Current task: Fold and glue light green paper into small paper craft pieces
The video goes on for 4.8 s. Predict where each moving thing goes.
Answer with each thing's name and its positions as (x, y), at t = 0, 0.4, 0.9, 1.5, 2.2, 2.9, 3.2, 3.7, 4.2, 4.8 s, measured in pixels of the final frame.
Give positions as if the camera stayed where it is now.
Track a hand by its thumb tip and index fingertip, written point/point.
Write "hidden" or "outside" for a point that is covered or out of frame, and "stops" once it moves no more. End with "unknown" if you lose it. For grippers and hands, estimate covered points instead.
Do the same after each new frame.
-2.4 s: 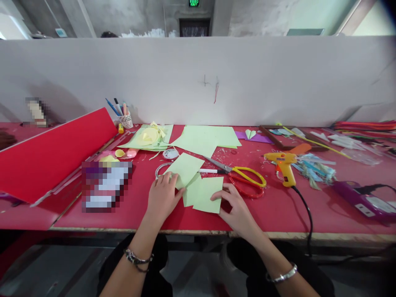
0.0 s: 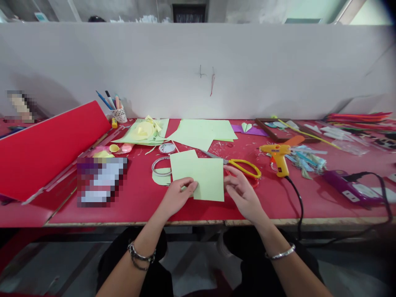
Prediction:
light green paper square for folding: (209, 180) (209, 182) (210, 179) (211, 180) (210, 185) (211, 197) stops
curved light green paper scrap: (161, 177) (161, 177) (166, 170) (164, 174) (154, 172) stops
left hand: (198, 182)/(193, 194) (194, 182)/(195, 187) (167, 172)/(169, 166) (167, 178)/(159, 161) (193, 194)/(196, 179) (198, 199)/(208, 194) (209, 203)/(211, 198) (213, 209)/(210, 190) (213, 211)/(210, 191) (211, 216)/(210, 187)
right hand: (225, 186)/(223, 169) (224, 196)/(210, 191) (221, 191)/(212, 187) (222, 193)/(212, 187) (222, 193)/(212, 193) (220, 205)/(217, 210) (215, 196)/(216, 200) (209, 195)/(213, 197) (209, 193)/(211, 194) (210, 192)/(212, 192)

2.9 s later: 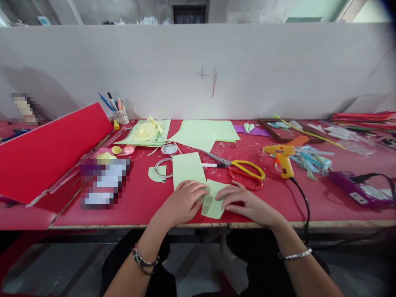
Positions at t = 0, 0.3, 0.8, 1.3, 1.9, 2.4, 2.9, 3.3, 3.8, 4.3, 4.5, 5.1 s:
left hand: (202, 201)/(211, 196) (213, 205)/(214, 200) (217, 212)/(214, 192) (217, 214)/(213, 193) (215, 219)/(214, 189) (215, 220)/(211, 200) (215, 220)/(211, 201) (215, 221)/(210, 202) (216, 221)/(212, 197) (150, 169)/(138, 154) (139, 170)/(123, 157) (129, 175)/(96, 165)
right hand: (225, 208)/(221, 212) (219, 198)/(220, 203) (212, 197)/(216, 199) (213, 195)/(214, 196) (213, 194)/(215, 194) (213, 193)/(217, 194) (215, 197)/(217, 195) (224, 203)/(220, 186) (235, 189)/(226, 183) (224, 201)/(224, 196) (224, 201)/(224, 196) (222, 206)/(218, 192)

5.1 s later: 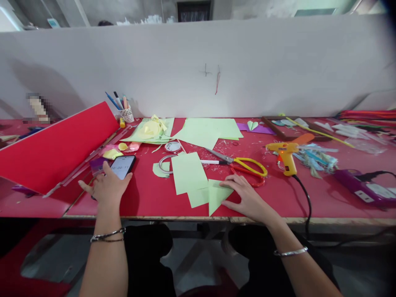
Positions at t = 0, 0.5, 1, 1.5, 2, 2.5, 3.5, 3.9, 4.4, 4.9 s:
light green paper square for folding: (217, 195) (216, 194) (219, 175) (224, 178) (229, 173) (233, 177) (234, 178) (232, 180) (227, 183) (227, 184)
left hand: (134, 170)/(103, 161) (152, 171)/(134, 157) (209, 180)/(207, 178) (218, 181)/(216, 186) (218, 178)/(214, 183) (224, 183)/(219, 190) (223, 183)/(218, 189) (223, 184)/(215, 190) (217, 190)/(210, 196) (217, 191)/(216, 198)
right hand: (222, 200)/(219, 187) (222, 201)/(222, 190) (230, 183)/(223, 184) (229, 182)/(228, 182) (232, 177)/(229, 177) (226, 181)/(224, 182) (226, 182)/(223, 192) (229, 181)/(225, 197) (232, 179)/(229, 201) (239, 175)/(234, 199)

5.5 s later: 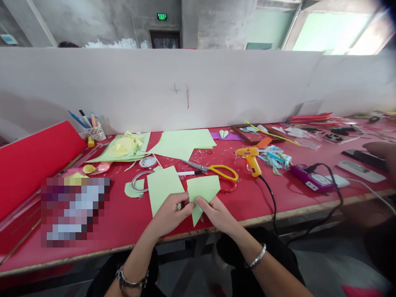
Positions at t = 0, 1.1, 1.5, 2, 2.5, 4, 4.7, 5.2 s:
light green paper square for folding: (201, 193) (197, 189) (202, 184) (203, 187) (201, 184) (194, 211) (196, 201) (195, 202)
left hand: (193, 202)/(185, 212) (192, 200)/(193, 210) (199, 200)/(198, 217) (198, 210)/(187, 221) (181, 189)/(175, 203) (187, 202)/(175, 215) (192, 213)/(195, 206) (191, 212)/(190, 213)
right hand: (197, 197)/(196, 210) (193, 203)/(195, 226) (196, 196)/(198, 220) (206, 188)/(209, 211) (208, 190)/(207, 207) (203, 203)/(190, 202) (202, 212)/(197, 209) (198, 210)/(196, 213)

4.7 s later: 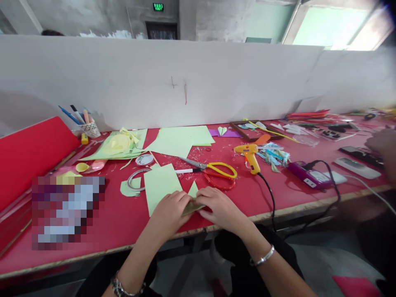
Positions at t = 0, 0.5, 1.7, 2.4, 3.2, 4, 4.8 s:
light green paper square for folding: (194, 199) (193, 200) (191, 198) (194, 200) (191, 201) (197, 208) (192, 195)
larger light green paper rectangle: (161, 182) (161, 182) (161, 182) (161, 182) (152, 187) stops
left hand: (190, 211)/(193, 204) (189, 211)/(188, 212) (185, 204)/(183, 201) (181, 207)/(188, 199) (163, 195)/(163, 181) (177, 197)/(178, 203) (190, 203)/(188, 196)
right hand: (200, 210)/(195, 207) (196, 209)/(194, 211) (191, 203)/(197, 206) (204, 202)/(200, 198) (195, 210)/(193, 202) (197, 199)/(198, 205) (201, 195)/(192, 196)

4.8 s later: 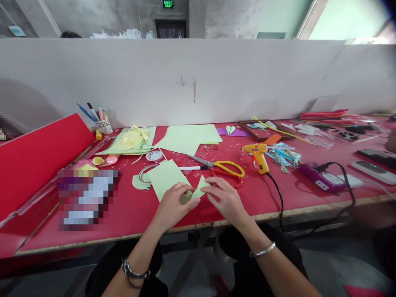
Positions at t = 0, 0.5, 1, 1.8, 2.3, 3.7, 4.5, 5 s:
left hand: (199, 198)/(196, 192) (194, 202)/(193, 197) (194, 209)/(197, 207) (194, 201)/(192, 201) (192, 198)/(188, 199) (188, 201)/(191, 194) (191, 188)/(192, 190) (198, 193)/(197, 191)
right hand: (209, 191)/(200, 191) (203, 202)/(195, 188) (208, 207)/(202, 207) (202, 199)/(205, 198) (206, 197)/(206, 194) (220, 198)/(208, 189) (214, 196)/(205, 197) (211, 196)/(201, 197)

